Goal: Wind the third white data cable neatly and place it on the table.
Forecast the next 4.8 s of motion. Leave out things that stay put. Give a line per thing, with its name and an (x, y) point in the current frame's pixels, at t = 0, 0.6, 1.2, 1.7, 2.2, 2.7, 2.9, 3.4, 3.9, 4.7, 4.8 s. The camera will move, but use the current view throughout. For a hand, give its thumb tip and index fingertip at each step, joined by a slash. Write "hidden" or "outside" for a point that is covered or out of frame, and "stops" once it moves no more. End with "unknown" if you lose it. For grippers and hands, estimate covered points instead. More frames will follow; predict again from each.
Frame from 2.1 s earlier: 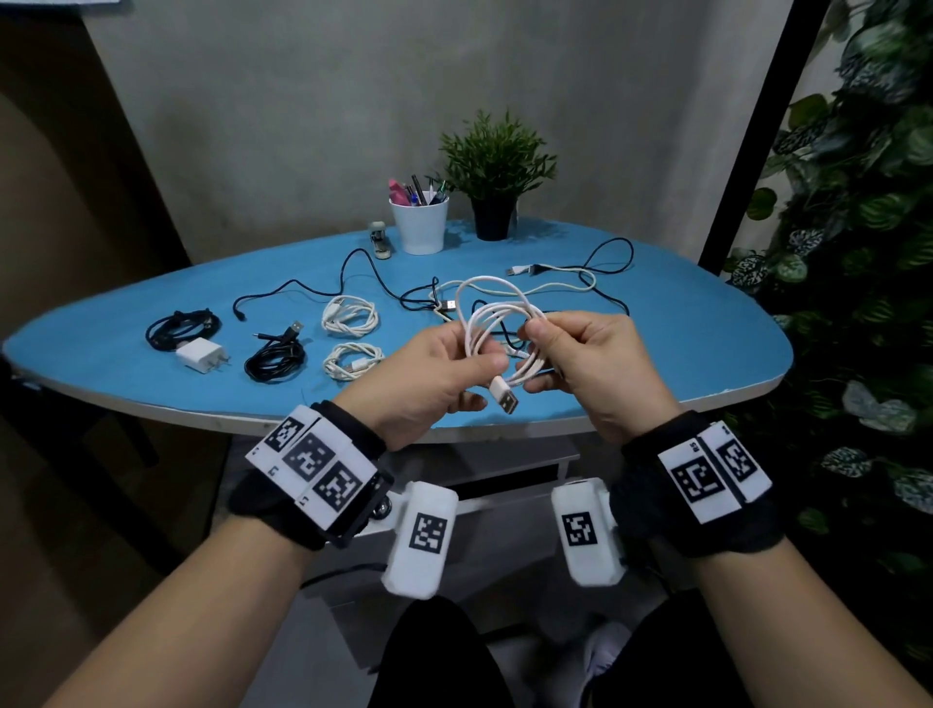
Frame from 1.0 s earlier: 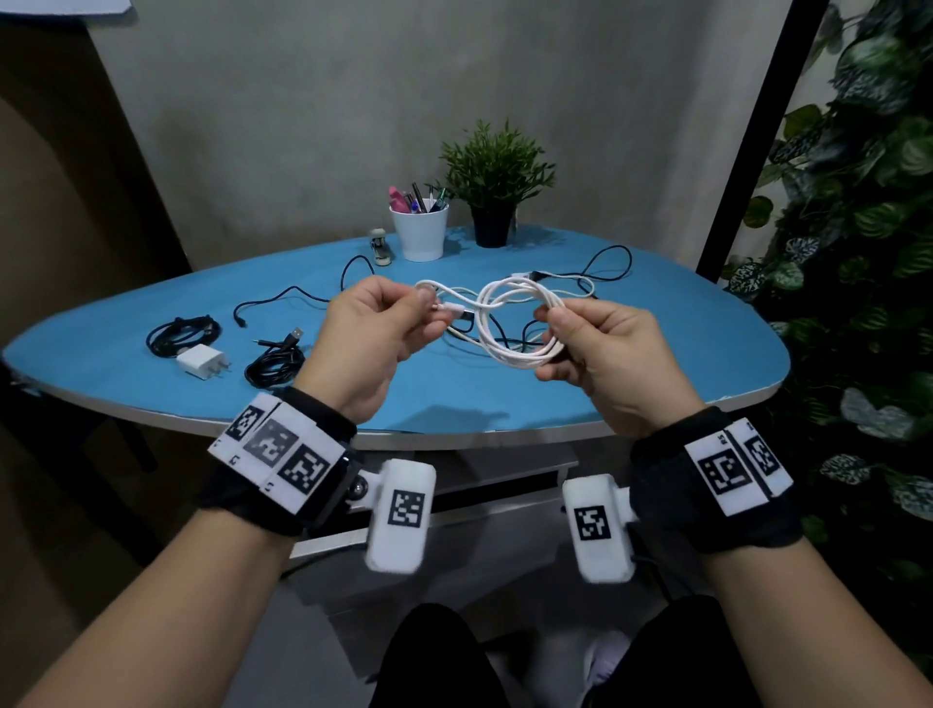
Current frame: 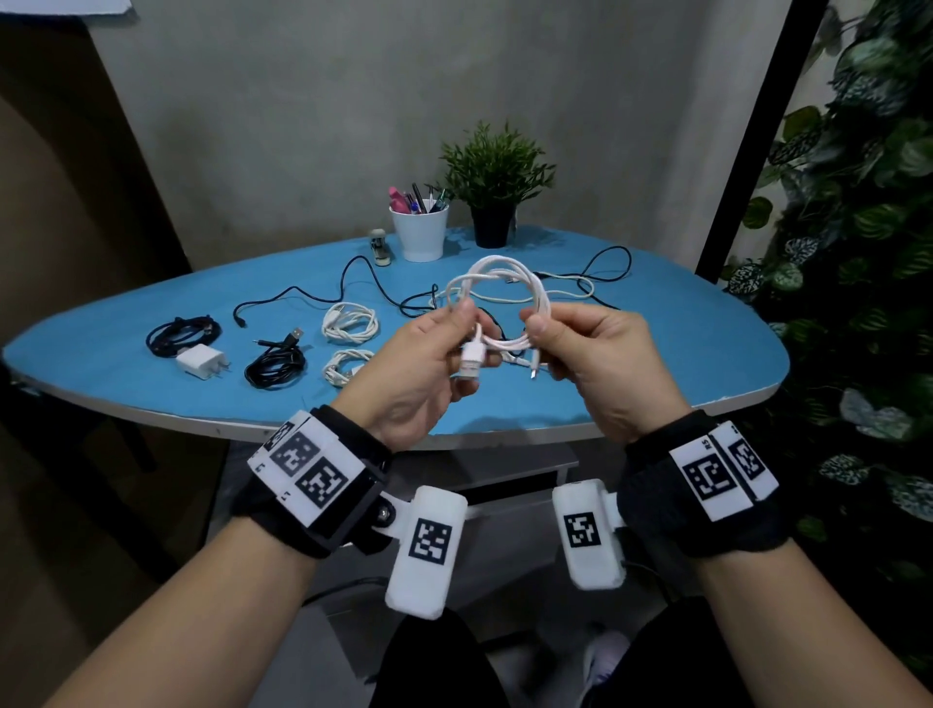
white USB cable: (503, 307) (519, 327) (519, 301) (512, 299) (486, 332) (488, 335) (492, 334) (489, 322) (500, 321) (489, 333) (491, 327)
left hand: (475, 300)/(494, 328) (526, 393)/(512, 384) (483, 355)/(477, 357) (510, 347)/(509, 320) (502, 360)/(498, 353) (507, 358)/(493, 355) (508, 356)/(493, 355) (497, 337)/(493, 337) (493, 326)/(490, 328) (503, 362)/(490, 350) (516, 362)/(499, 354)
right hand: (527, 321)/(521, 316) (539, 315)/(535, 320) (544, 304)/(537, 306) (533, 312)/(524, 312) (515, 338)/(502, 328) (519, 342)/(526, 342) (522, 345)/(525, 341) (519, 349)/(519, 327) (519, 343)/(523, 321) (516, 340)/(523, 334) (522, 334)/(529, 330)

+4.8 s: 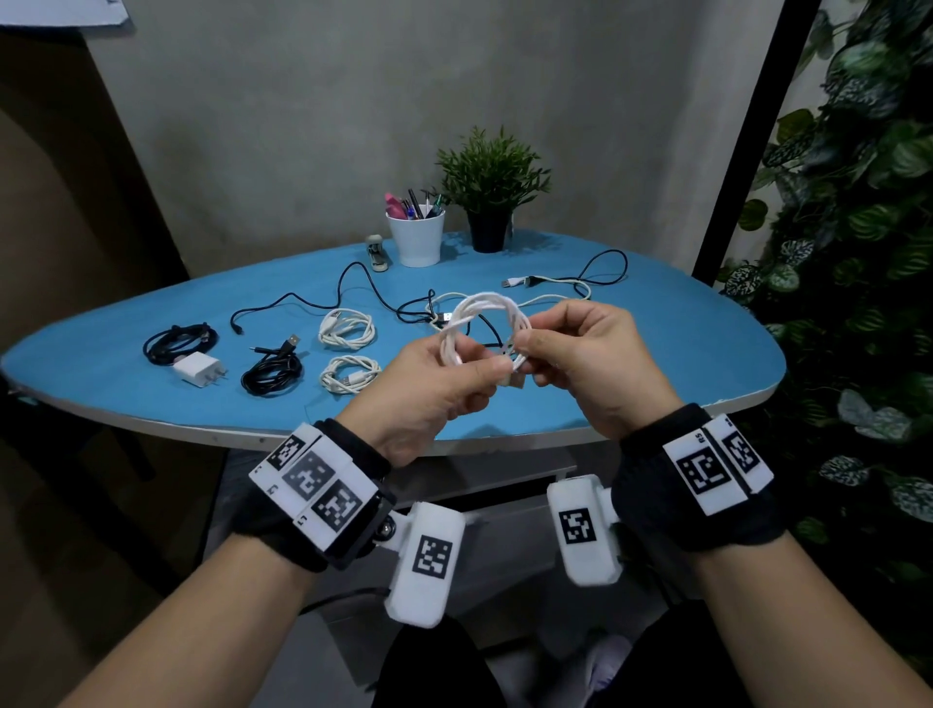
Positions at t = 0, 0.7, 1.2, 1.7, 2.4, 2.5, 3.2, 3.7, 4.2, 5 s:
white USB cable: (485, 333) (492, 317) (484, 341) (482, 360) (504, 355) (503, 350) (475, 318) (467, 317) (483, 365) (487, 383)
left hand: (511, 367)/(493, 360) (495, 357)/(484, 352) (461, 273)/(464, 344) (470, 298)/(456, 349) (474, 311)/(488, 353) (468, 303)/(482, 343) (427, 270)/(446, 318) (422, 266)/(442, 310) (479, 317)/(477, 349) (460, 356)/(459, 392)
right hand: (516, 340)/(523, 336) (527, 328)/(528, 321) (520, 347)/(511, 334) (549, 328)/(547, 314) (509, 339)/(548, 315) (510, 335)/(554, 310) (500, 352)/(495, 328) (495, 366)/(494, 359) (497, 364)/(500, 368) (508, 370)/(513, 374)

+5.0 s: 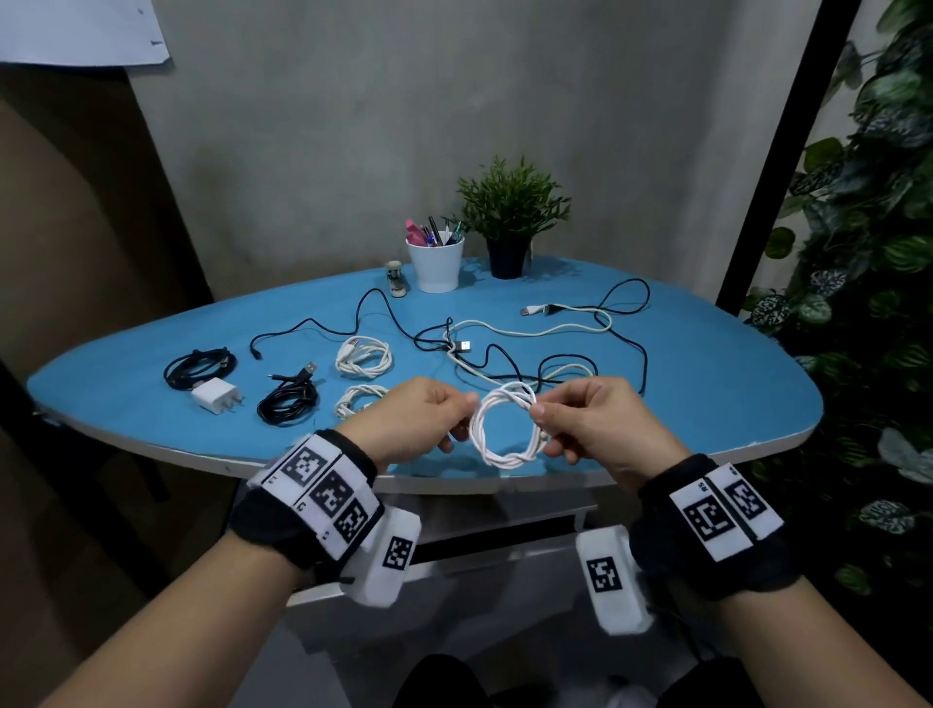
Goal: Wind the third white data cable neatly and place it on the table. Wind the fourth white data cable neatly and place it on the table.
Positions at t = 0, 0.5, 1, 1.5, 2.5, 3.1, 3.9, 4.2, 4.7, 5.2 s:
white USB cable: (507, 425) (524, 407) (490, 415) (480, 398) stops
cream-white USB cable: (522, 339) (522, 339) (513, 298) (462, 214) (545, 407) (597, 417) (627, 394) (645, 426) (631, 379) (628, 392)
left hand: (479, 393)/(476, 430) (455, 391)/(456, 386) (459, 258)/(459, 270) (430, 194)/(433, 198) (443, 440)/(443, 442) (541, 403)/(537, 406) (561, 479)/(562, 469) (563, 480)/(580, 487) (547, 349)/(566, 350) (540, 365)/(543, 377)
right hand: (529, 408)/(533, 412) (542, 396)/(546, 401) (498, 398)/(509, 404) (536, 328)/(539, 314) (665, 322)/(653, 324) (625, 355)/(605, 351) (695, 312)/(669, 313) (693, 332)/(680, 319) (628, 361)/(610, 365) (622, 352)/(632, 412)

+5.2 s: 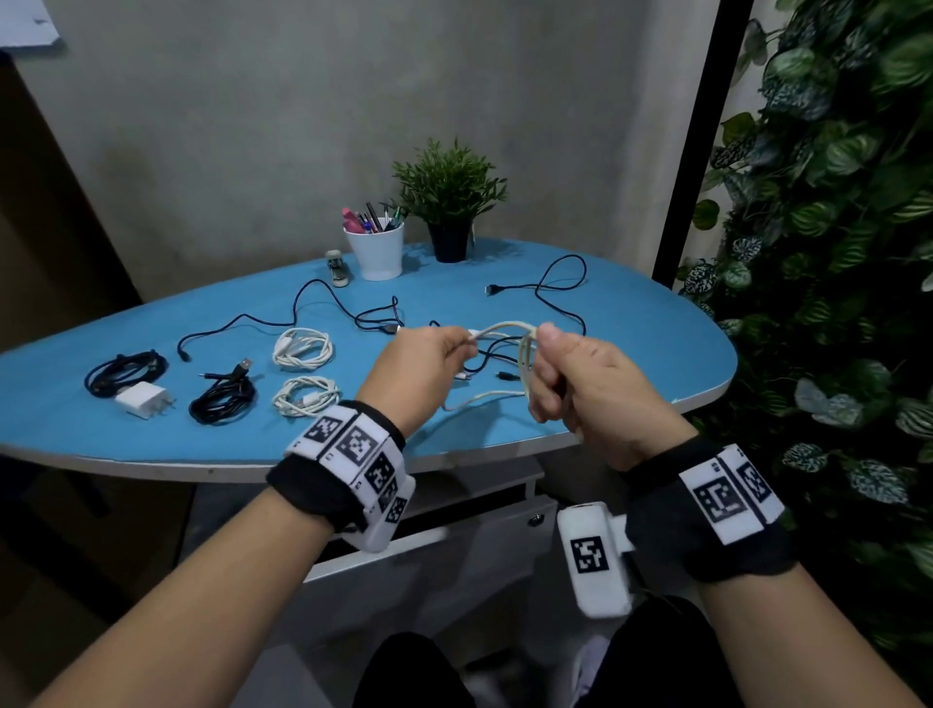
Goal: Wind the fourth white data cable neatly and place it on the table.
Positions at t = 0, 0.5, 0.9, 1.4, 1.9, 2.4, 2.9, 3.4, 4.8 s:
cream-white USB cable: (518, 355) (568, 378) (540, 376) (547, 322) (568, 342) (521, 354) (471, 397) (463, 397) (475, 388)
left hand: (468, 342)/(474, 353) (529, 478)/(536, 474) (506, 381)/(511, 380) (500, 309)/(505, 313) (524, 416)/(534, 422) (468, 392)/(468, 422) (487, 372)/(490, 362) (453, 347)/(449, 392) (479, 393)/(482, 395)
right hand: (535, 322)/(545, 377) (603, 295)/(582, 296) (533, 370)/(531, 392) (563, 313)/(550, 367) (590, 281)/(553, 303) (501, 357)/(501, 386) (497, 342)/(508, 399) (485, 381)/(472, 384) (492, 366)/(480, 376)

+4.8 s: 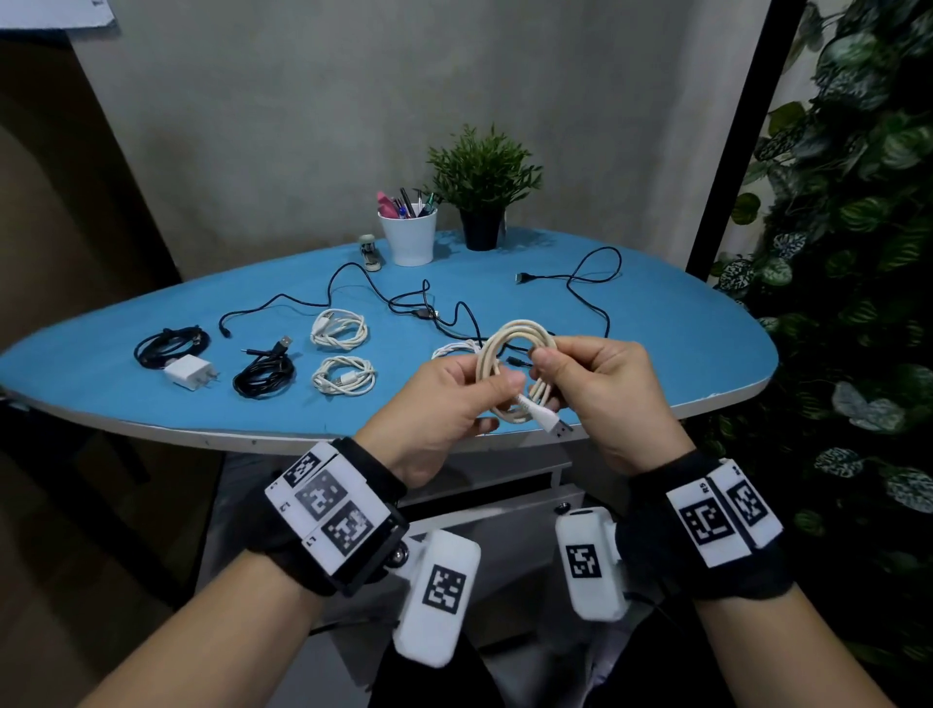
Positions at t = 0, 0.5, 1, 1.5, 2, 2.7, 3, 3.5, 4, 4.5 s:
cream-white USB cable: (518, 371) (523, 377) (524, 384) (516, 390) (528, 382) (509, 371) (521, 362) (526, 363) (512, 358) (519, 353)
left hand: (523, 376)/(525, 377) (521, 420)/(511, 391) (500, 417)/(502, 408) (507, 393)/(500, 404) (477, 368)/(470, 382) (470, 329)/(469, 337) (488, 329)/(503, 344) (526, 367)/(521, 404) (478, 348)/(499, 328) (484, 357)/(512, 347)
right hand: (534, 350)/(523, 359) (541, 351)/(528, 334) (532, 361)/(522, 331) (530, 368)/(515, 346) (545, 363)/(532, 356) (527, 351)/(508, 336) (537, 341)/(525, 322) (544, 339)/(532, 319) (532, 355)/(530, 350) (546, 345)/(536, 325)

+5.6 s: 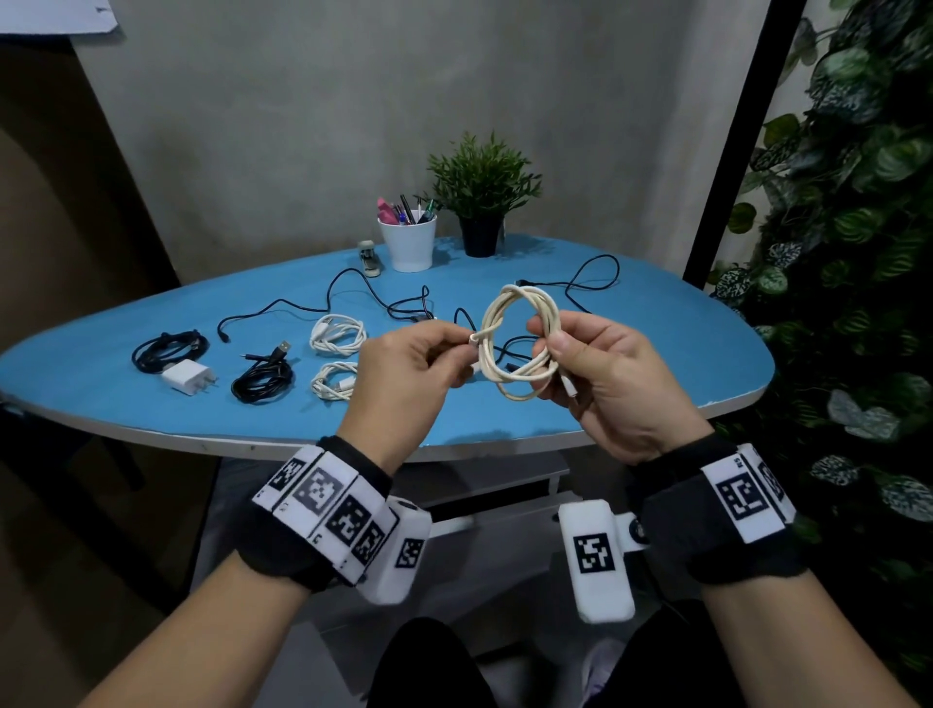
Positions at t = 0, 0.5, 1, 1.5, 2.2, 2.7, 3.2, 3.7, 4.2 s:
left hand: (471, 345)/(488, 339) (507, 396)/(504, 345) (513, 373)/(514, 347) (491, 356)/(493, 352) (483, 359)/(491, 347) (483, 351)/(491, 344) (482, 350)/(497, 344) (491, 354)/(493, 344) (491, 342)/(502, 337)
right hand: (543, 336)/(526, 328) (547, 333)/(532, 322) (544, 342)/(529, 326) (537, 352)/(532, 347) (518, 356)/(512, 367) (515, 361)/(499, 375) (511, 367)/(496, 361) (520, 363)/(512, 351) (513, 359)/(510, 349)

